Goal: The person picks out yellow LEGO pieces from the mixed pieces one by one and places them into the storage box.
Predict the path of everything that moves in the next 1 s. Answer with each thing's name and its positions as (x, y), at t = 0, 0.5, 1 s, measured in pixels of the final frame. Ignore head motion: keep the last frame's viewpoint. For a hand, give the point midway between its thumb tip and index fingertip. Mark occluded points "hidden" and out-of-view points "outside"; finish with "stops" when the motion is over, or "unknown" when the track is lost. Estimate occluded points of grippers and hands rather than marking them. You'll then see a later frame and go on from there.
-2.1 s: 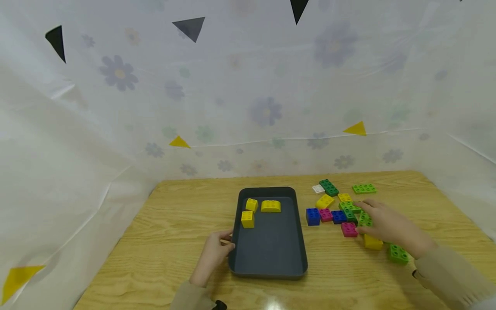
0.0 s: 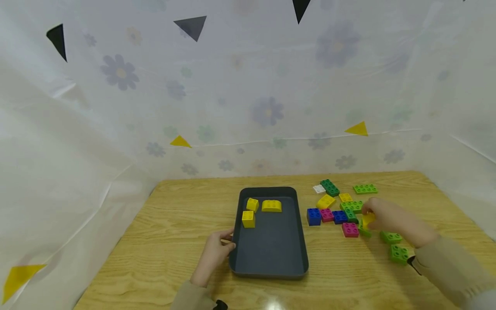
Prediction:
small yellow sloped brick: (368, 220) (348, 198) hidden
right hand: (368, 222) (347, 202) unknown

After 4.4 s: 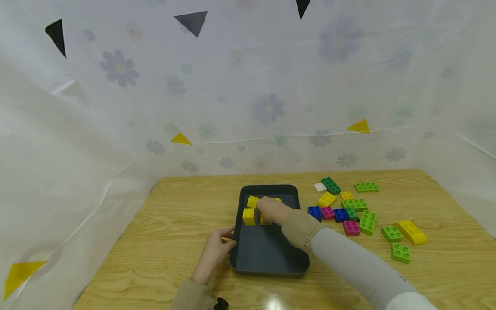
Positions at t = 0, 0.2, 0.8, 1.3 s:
right hand: (264, 220) (263, 219) (260, 198) (284, 187)

